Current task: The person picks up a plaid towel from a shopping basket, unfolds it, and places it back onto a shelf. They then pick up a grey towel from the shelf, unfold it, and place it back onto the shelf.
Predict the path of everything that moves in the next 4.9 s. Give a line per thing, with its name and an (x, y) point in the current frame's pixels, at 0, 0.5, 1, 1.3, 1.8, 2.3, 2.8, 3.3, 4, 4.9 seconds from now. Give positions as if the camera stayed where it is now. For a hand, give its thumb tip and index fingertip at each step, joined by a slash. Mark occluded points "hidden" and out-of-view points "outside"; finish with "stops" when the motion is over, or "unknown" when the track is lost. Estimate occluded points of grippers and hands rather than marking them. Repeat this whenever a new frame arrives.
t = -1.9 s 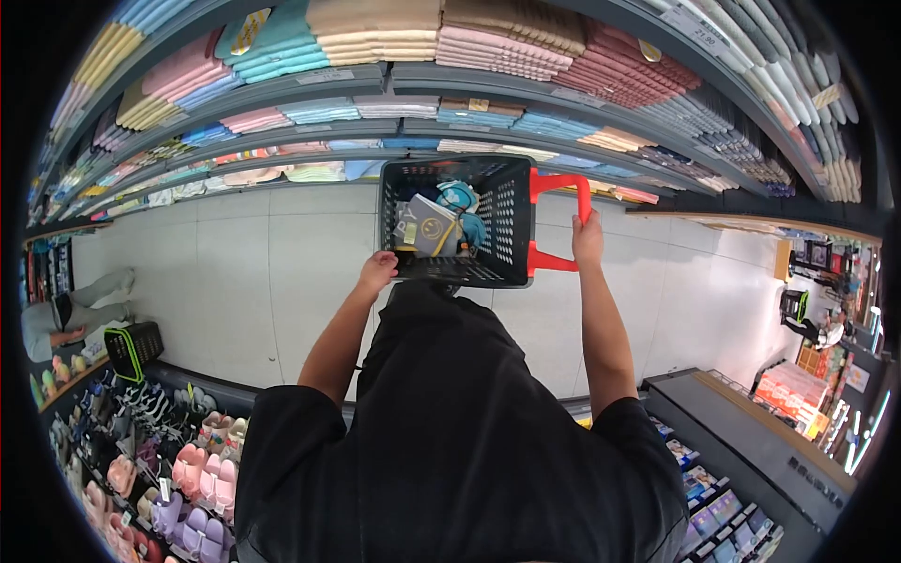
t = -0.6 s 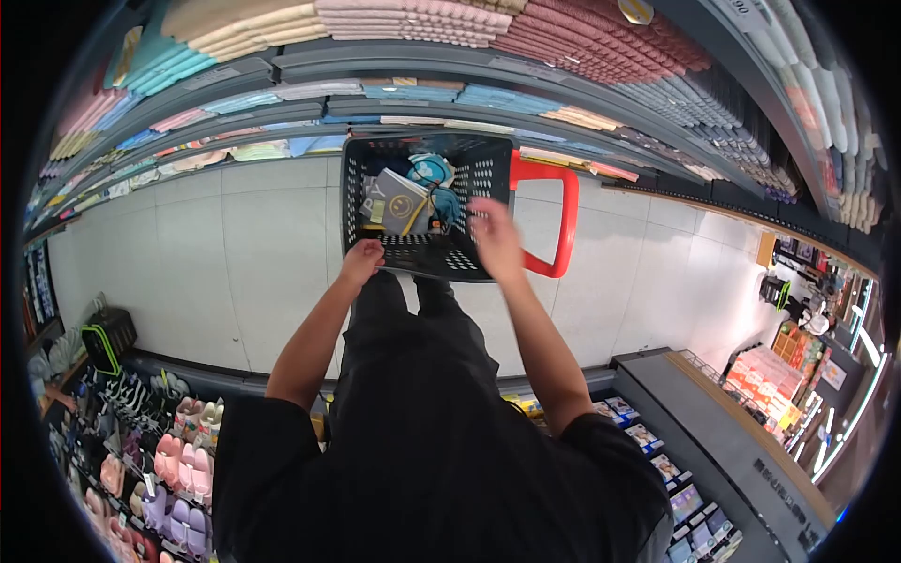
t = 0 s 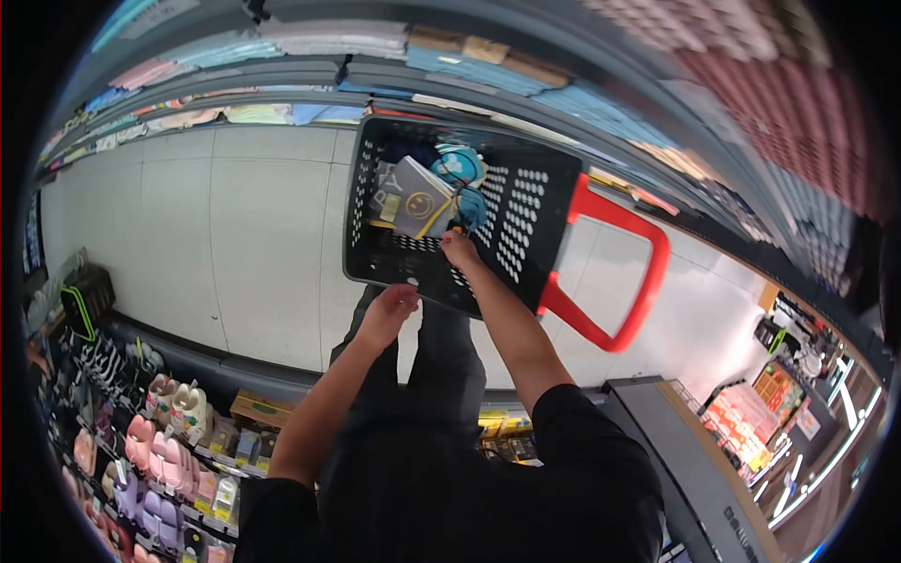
black shopping basket with red handle: (462, 214) (462, 214) (462, 214) (462, 214) (462, 214) (465, 233) (469, 226) (551, 275) (621, 309) (716, 561)
grey ribbed towel with yellow tag: hidden (434, 229) (444, 232) (457, 265) (443, 421) (286, 374) (347, 387) (561, 437) (639, 394) (715, 390)
left hand: (413, 301)/(415, 292) (399, 297)/(402, 287) (395, 310)/(399, 301) (394, 336)/(387, 311) (397, 410)/(419, 374) (271, 387)/(304, 349) (327, 389)/(350, 358) (562, 455)/(560, 408) (657, 401)/(645, 369) (706, 408)/(708, 370)
right hand: (440, 240)/(443, 236) (436, 213)/(455, 208) (455, 229)/(464, 224) (482, 274)/(487, 256) (481, 450)/(490, 403) (618, 358)/(659, 354) (621, 317)/(619, 311) (653, 325)/(652, 323) (701, 340)/(725, 333) (675, 455)/(721, 379)

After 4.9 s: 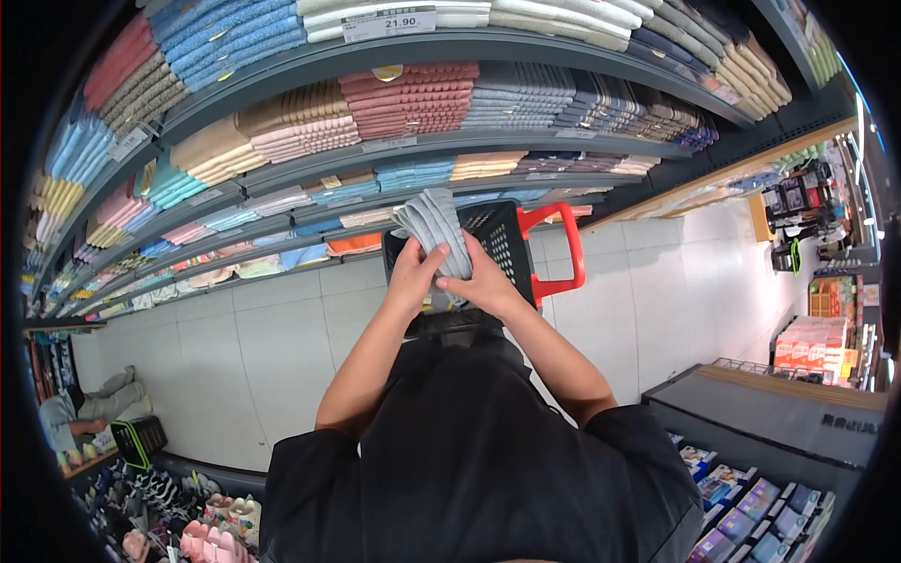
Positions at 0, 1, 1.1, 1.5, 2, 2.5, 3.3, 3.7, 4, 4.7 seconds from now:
grey ribbed towel with yellow tag: (438, 234) (422, 266) (425, 271) (434, 258) (438, 257) (434, 269) (442, 252) (435, 254) (430, 257) (460, 269)
left hand: (444, 246)/(443, 233) (387, 257)/(422, 240) (387, 253)/(419, 241) (411, 264)/(407, 242) (408, 259)/(407, 244) (419, 268)/(438, 263) (445, 263)/(440, 241) (421, 249)/(401, 225) (422, 242)/(396, 215) (445, 274)/(444, 258)
right hand: (442, 281)/(454, 230) (462, 257)/(448, 233) (457, 262)/(444, 246) (475, 239)/(462, 241) (491, 251)/(479, 240) (499, 257)/(471, 219) (450, 265)/(462, 226) (470, 263)/(469, 223) (455, 277)/(445, 250) (462, 260)/(462, 249)

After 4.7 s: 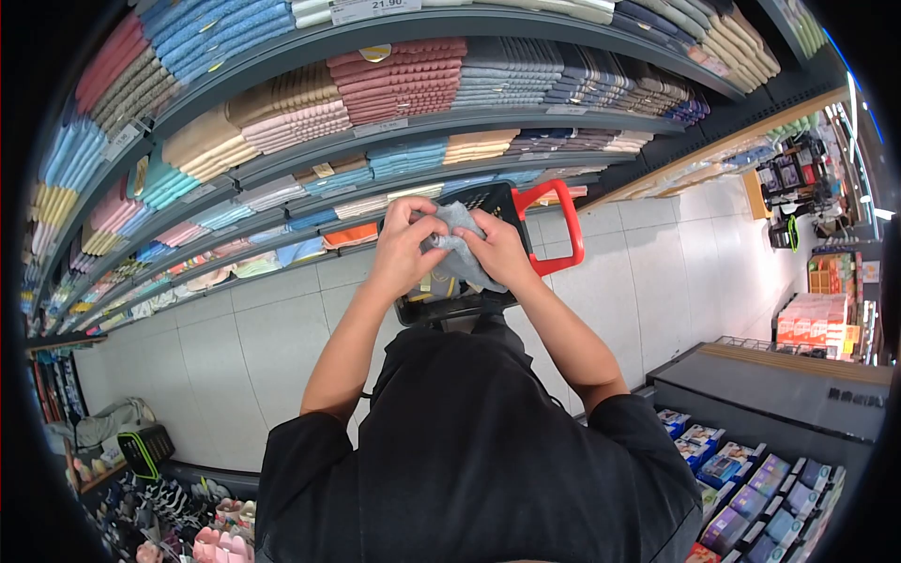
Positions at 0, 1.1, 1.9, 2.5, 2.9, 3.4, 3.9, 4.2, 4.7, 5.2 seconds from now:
grey ribbed towel with yellow tag: (458, 242) (443, 233) (418, 215) (412, 250) (398, 234) (391, 234) (413, 250) (421, 245) (431, 237) (520, 204)
left hand: (443, 247)/(440, 230) (412, 231)/(405, 211) (408, 205)/(421, 196) (401, 216)/(427, 197) (381, 194)/(405, 168) unknown
right hand: (459, 233)/(458, 223) (491, 221)/(500, 210) (425, 251)/(418, 235) (417, 259)/(413, 236) (418, 299)/(427, 271) (406, 311)/(415, 289) (406, 269)/(393, 248) (467, 221)/(488, 190) (473, 235)/(468, 225) (561, 193)/(563, 169)

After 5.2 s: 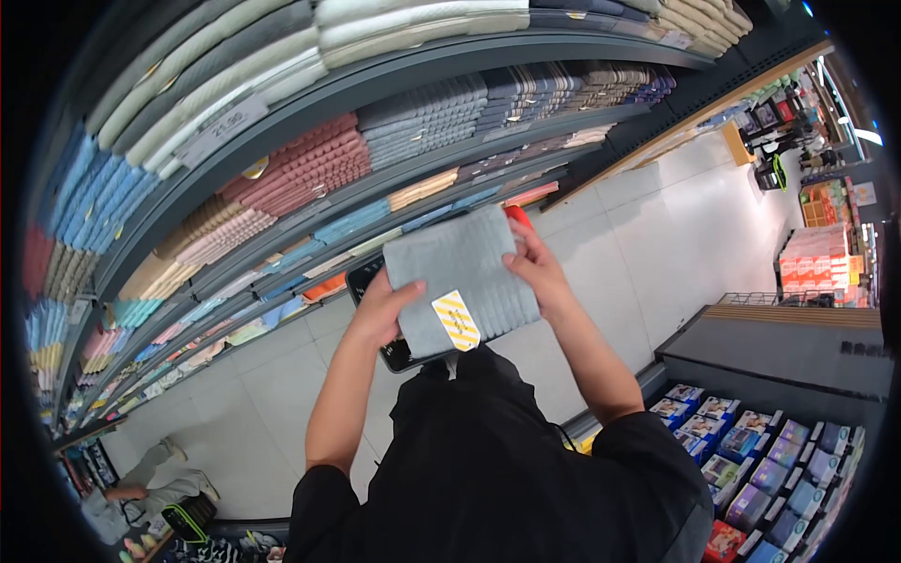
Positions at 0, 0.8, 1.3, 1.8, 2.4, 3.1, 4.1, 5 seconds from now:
grey ribbed towel with yellow tag: (460, 281) (441, 86) (431, 91) (433, 88) (439, 88) (447, 88) (478, 83) (464, 82)
left hand: (421, 280)/(418, 257) (339, 23)/(343, 11) (394, 20)/(376, 6) (412, 76)/(399, 57) (436, 127)/(404, 91) (436, 110)/(413, 70) (506, 88)/(486, 68) (480, 114)/(475, 76)
right hand: (504, 259)/(505, 222) (470, 33)/(461, 28) (447, 42)/(445, 33) (438, 42)/(436, 32) (434, 36)/(431, 27) (452, 31)/(445, 25) (461, 30)/(453, 28) (444, 22)/(438, 15)

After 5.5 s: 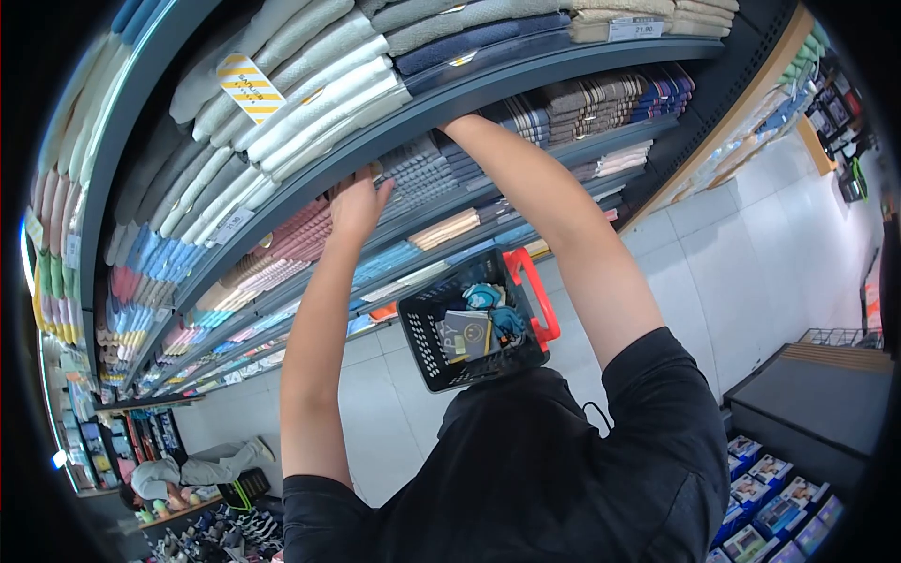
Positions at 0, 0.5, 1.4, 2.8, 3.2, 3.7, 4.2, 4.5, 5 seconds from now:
grey ribbed towel with yellow tag: (401, 156) (390, 163) (358, 180) (347, 189) (357, 179) (372, 167) stops
left hand: (390, 182)/(364, 158) (394, 214)/(356, 181) (431, 354)/(418, 338) (429, 379)/(418, 367) (435, 380)/(425, 368) (441, 375)/(431, 364) (447, 373)/(437, 360) (449, 376)/(439, 363) (426, 390)/(418, 382)
right hand: (392, 100)/(392, 87) (373, 122)/(370, 104) (362, 191)/(366, 169) (352, 207)/(338, 179) (379, 184)/(366, 156) (400, 175)/(392, 139) (440, 134)/(430, 112) (402, 156)/(399, 122) (435, 321)/(428, 304)

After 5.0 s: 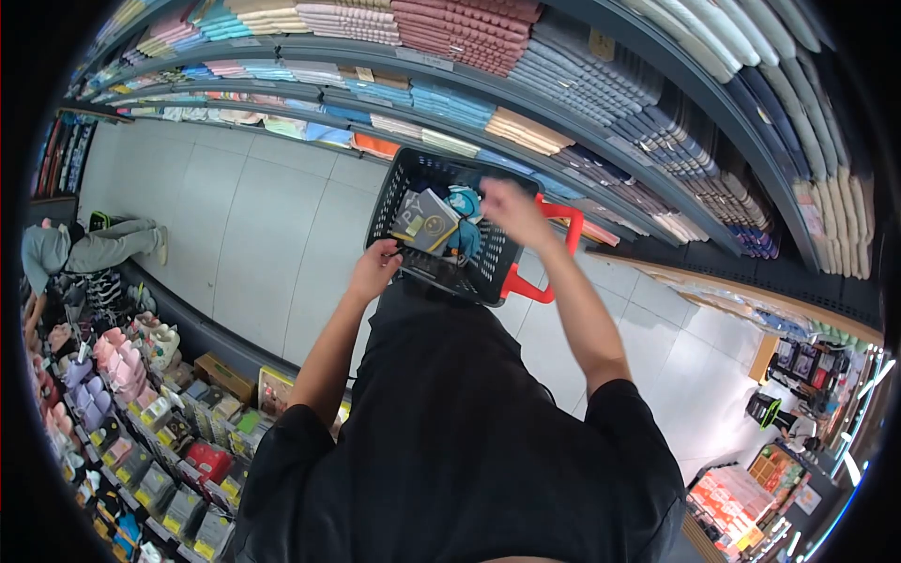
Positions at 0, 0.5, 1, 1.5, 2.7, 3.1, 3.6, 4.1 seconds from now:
grey ribbed towel: hidden hidden hidden (441, 250) (424, 238) (463, 280) (462, 272) (439, 222)
left hand: (399, 259)/(393, 244) (415, 246)/(409, 236) (420, 244)/(417, 233) (414, 252)/(413, 242) (386, 220)/(415, 222) (457, 294)/(466, 274) (460, 292)/(462, 267) (433, 215)/(444, 202)
right hand: (483, 207)/(484, 185) (467, 256)/(468, 252) (438, 246)/(440, 244) (441, 238)/(447, 238) (463, 253)/(472, 242) (463, 313)/(479, 288) (448, 309)/(466, 275) (443, 267)/(457, 229)

